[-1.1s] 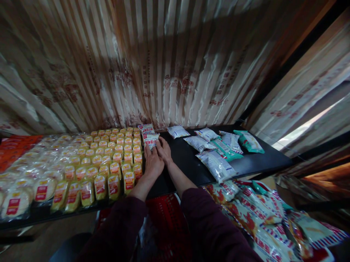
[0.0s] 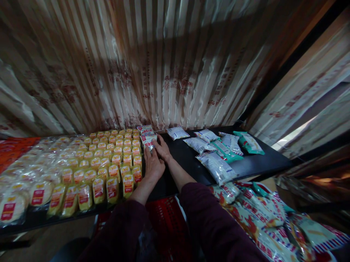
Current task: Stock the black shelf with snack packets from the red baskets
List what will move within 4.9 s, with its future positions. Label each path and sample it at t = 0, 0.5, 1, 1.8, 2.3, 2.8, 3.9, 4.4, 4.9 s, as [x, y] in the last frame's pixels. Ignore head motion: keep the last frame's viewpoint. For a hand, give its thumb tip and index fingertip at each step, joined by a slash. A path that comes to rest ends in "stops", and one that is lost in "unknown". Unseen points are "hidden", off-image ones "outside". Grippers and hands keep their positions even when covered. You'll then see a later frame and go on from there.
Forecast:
left hand: [159, 161]/[154, 149] [160, 160]/[153, 149] [159, 160]/[153, 148] [168, 173]/[163, 159] [161, 168]/[155, 156] [160, 164]/[156, 152] [158, 161]/[152, 149] stops
right hand: [154, 139]/[157, 135] [153, 140]/[157, 135] [152, 139]/[156, 135] [161, 155]/[161, 150] [157, 150]/[159, 144] [157, 150]/[156, 144] [155, 140]/[157, 137] stops

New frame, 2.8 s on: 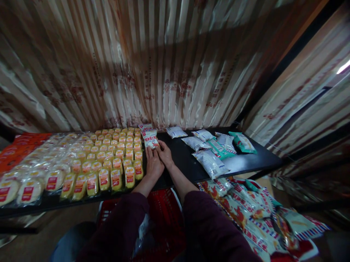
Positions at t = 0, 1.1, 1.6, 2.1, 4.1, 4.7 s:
white and orange snack packet with striped edges: hidden hidden hidden hidden [138, 221] [148, 212]
left hand: [159, 159]/[156, 149] [158, 157]/[152, 146] [158, 157]/[153, 145] [158, 157]/[153, 146] [141, 221]/[142, 222] [136, 224]/[137, 221]
right hand: [156, 147]/[156, 142] [155, 138]/[157, 136] stops

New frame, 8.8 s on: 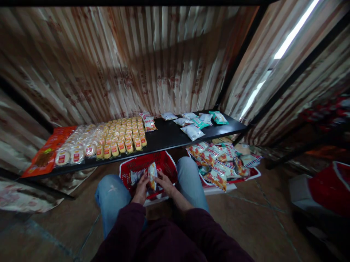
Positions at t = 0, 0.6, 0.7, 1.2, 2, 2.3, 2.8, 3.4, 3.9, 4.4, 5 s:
white and orange snack packet with striped edges: [152, 177] [154, 174] [153, 173] [158, 166] [160, 163] [161, 159] [161, 146] [161, 140] [159, 135] [156, 130] [151, 129]
left hand: [150, 177]/[148, 171] [151, 171]/[150, 171] [151, 170]/[150, 169] [155, 163]/[155, 163] [157, 155]/[156, 158] [158, 150]/[157, 153] [157, 149]/[153, 144] [158, 145]/[156, 137] [157, 142]/[155, 134] [159, 141]/[155, 132] [157, 140]/[155, 131]
right hand: [153, 177]/[152, 173] [159, 168]/[156, 169] [159, 169]/[157, 167] [163, 163]/[160, 161] [168, 156]/[163, 156] [167, 153]/[162, 154] [165, 142]/[162, 144] [164, 136]/[163, 135] [163, 135]/[163, 132] [161, 131]/[160, 127] [157, 130]/[156, 127]

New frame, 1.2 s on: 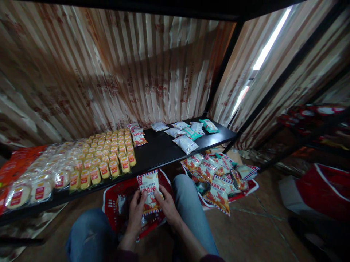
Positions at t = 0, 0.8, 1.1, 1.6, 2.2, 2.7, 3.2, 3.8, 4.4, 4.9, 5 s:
white and orange snack packet with striped edges: [149, 192] [152, 187] [152, 182] [152, 165] [151, 156] [149, 150] [145, 143] [140, 142] stops
left hand: [146, 192]/[146, 189] [148, 181]/[147, 182] [148, 175]/[148, 176] [147, 171]/[142, 165] [148, 165]/[145, 156] [147, 162]/[144, 152] [149, 158]/[144, 147] [146, 157]/[144, 146] stops
right hand: [155, 191]/[152, 186] [160, 181]/[154, 180] [160, 177]/[154, 176] [157, 162]/[153, 164] [155, 154]/[154, 152] [153, 152]/[154, 146] [150, 145]/[150, 140] [147, 145]/[145, 141] [146, 138]/[147, 136] [144, 134]/[141, 136] [144, 134]/[142, 136]

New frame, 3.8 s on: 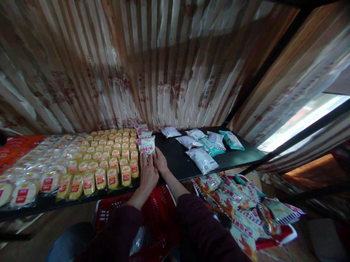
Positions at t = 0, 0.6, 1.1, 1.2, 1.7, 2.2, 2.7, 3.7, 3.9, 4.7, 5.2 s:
white and orange snack packet with striped edges: hidden hidden hidden hidden hidden hidden [115, 226] hidden hidden [141, 229] [147, 241]
left hand: [152, 169]/[151, 155] [153, 167]/[152, 154] [152, 166]/[151, 153] [152, 166]/[152, 153] [154, 169]/[153, 157] [155, 174]/[156, 161] [144, 233]/[148, 225] unknown
right hand: [154, 153]/[153, 147] [155, 145]/[156, 141] [152, 139]/[149, 141] [153, 139]/[149, 140] [155, 141]/[152, 140] [160, 148]/[159, 145] [139, 217]/[135, 211] unknown

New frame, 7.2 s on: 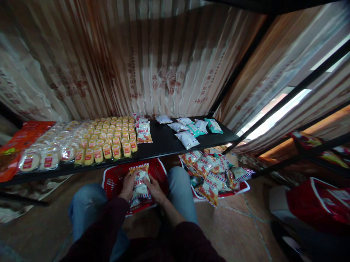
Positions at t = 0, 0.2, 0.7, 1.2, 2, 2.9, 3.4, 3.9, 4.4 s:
white and orange snack packet with striped edges: [141, 180] [140, 180] [148, 177] [148, 176] [145, 180] [143, 184] stops
left hand: [139, 170]/[138, 173] [138, 169]/[137, 173] [139, 180]/[140, 178] [140, 182]/[142, 178] [142, 183]/[140, 182] [129, 180]/[130, 175] [140, 183]/[137, 184] [141, 182]/[138, 182] [140, 180]/[140, 180]
right hand: [144, 178]/[141, 178] [145, 179]/[141, 178] [150, 176]/[149, 175] [151, 177]/[149, 175] [152, 178]/[149, 178] [150, 180]/[150, 178] [154, 172]/[153, 176] [148, 182]/[147, 179] [149, 182]/[148, 180]

